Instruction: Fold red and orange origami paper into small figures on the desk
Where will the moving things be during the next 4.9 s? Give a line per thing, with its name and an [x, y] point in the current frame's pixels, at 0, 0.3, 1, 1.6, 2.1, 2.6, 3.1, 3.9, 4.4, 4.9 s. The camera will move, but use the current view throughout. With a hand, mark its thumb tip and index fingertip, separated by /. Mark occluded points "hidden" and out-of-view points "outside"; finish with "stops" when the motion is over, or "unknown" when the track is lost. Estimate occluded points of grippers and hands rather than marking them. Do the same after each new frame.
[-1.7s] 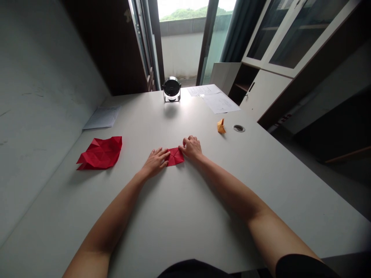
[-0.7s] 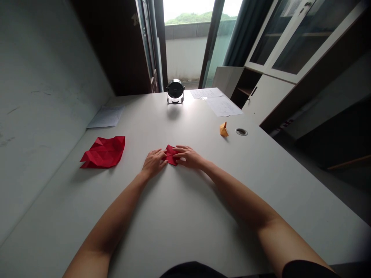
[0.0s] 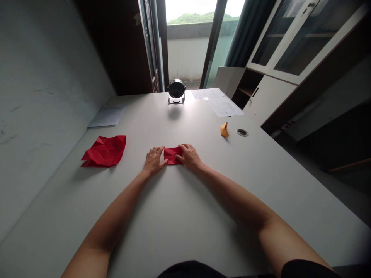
left hand: [167, 160]/[166, 148] [167, 161]/[170, 152] [165, 160]/[165, 145] [162, 155]/[162, 154] [165, 161]/[168, 156] [165, 154]/[165, 155] [165, 153]/[166, 150] [170, 157]/[174, 152] stops
right hand: [176, 156]/[178, 146] [179, 155]/[180, 152] [178, 155]/[178, 156] [176, 157]/[174, 154] [182, 156]/[176, 156] [178, 153]/[178, 155] [176, 150]/[179, 153] [176, 150]/[180, 148] stops

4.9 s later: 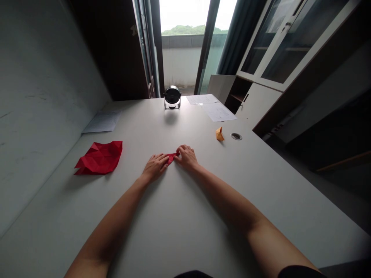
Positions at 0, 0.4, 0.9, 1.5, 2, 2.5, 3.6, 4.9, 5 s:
left hand: [167, 165]/[171, 158] [167, 165]/[172, 159] [167, 165]/[172, 159] [168, 166]/[172, 160] [169, 165]/[174, 162] [167, 168]/[165, 170] [164, 161]/[168, 158] [171, 163]/[170, 149] [172, 163]/[170, 150]
right hand: [175, 156]/[177, 154] [180, 152]/[181, 152] [173, 158]/[177, 153] [182, 150]/[183, 151] [176, 156]/[178, 154] [176, 156]/[174, 154] [171, 159]/[171, 159] [171, 158]/[169, 154] [172, 158]/[170, 155]

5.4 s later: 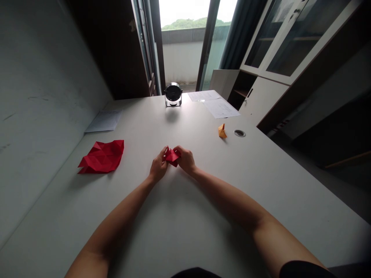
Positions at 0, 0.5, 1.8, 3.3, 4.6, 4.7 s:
small folded red origami paper: [172, 157] [168, 158] [165, 162] [162, 160] [169, 161] [170, 162]
left hand: [169, 159]/[168, 147] [164, 159]/[168, 148] [168, 160]/[166, 155] [169, 161]/[168, 158] [166, 156]/[168, 155] [169, 158]/[170, 157]

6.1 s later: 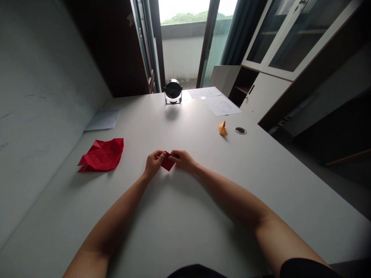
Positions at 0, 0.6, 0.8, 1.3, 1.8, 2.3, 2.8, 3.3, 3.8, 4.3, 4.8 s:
small folded red origami paper: [168, 161] [167, 159] [168, 158] [168, 158] [172, 162] [172, 163] [167, 156] [166, 159] [169, 151] [168, 153] [169, 155]
left hand: [166, 154]/[167, 156] [163, 151]/[164, 152] [165, 152]/[165, 154] [162, 152]/[163, 155] [167, 155]/[168, 158] [168, 156]/[169, 157] [161, 150]/[162, 153] [163, 153]/[159, 151] [166, 153]/[166, 147] stops
right hand: [169, 158]/[171, 160] [169, 161]/[168, 159] [169, 161]/[167, 157] [172, 152]/[173, 157] [170, 155]/[171, 157] [169, 156]/[170, 158] [175, 151]/[173, 148] [172, 159]/[167, 159] [174, 150]/[172, 150] [173, 151]/[171, 153] [173, 151]/[170, 148]

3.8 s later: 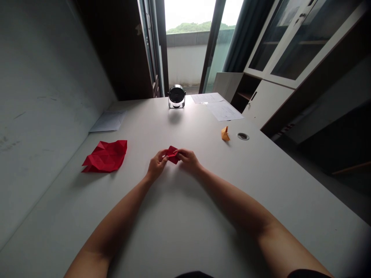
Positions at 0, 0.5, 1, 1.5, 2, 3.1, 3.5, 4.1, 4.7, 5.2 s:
small folded red origami paper: [172, 154] [171, 156] [171, 158] [172, 163] [170, 163] [176, 163] [175, 162] [176, 162] [176, 163] [172, 153]
left hand: [169, 157]/[169, 151] [166, 156]/[167, 154] [166, 156]/[168, 151] [169, 158]/[170, 156] [167, 156]/[169, 158] [170, 159]/[171, 163] [170, 159]/[171, 163] [170, 160]/[171, 163] [171, 161]/[172, 163] [168, 157]/[169, 157]

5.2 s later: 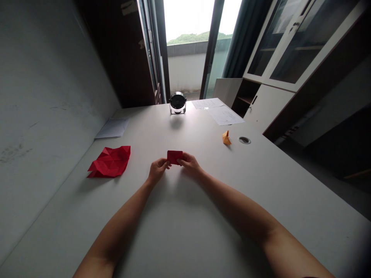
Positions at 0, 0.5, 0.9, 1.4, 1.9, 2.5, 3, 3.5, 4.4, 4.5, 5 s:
small folded red origami paper: [174, 158] [174, 158] [171, 157] [171, 156] [172, 158] [172, 165] [173, 167] [174, 165] [174, 163] [174, 162] [172, 160]
right hand: [178, 160]/[176, 157] [175, 164]/[173, 161] [177, 161]/[179, 162] [179, 159]/[178, 158] [177, 161]/[178, 161] [176, 162]/[175, 163] [175, 162]/[176, 164] [178, 158]/[179, 161] [176, 162]/[176, 164] [175, 162]/[176, 165] [175, 164]/[177, 168]

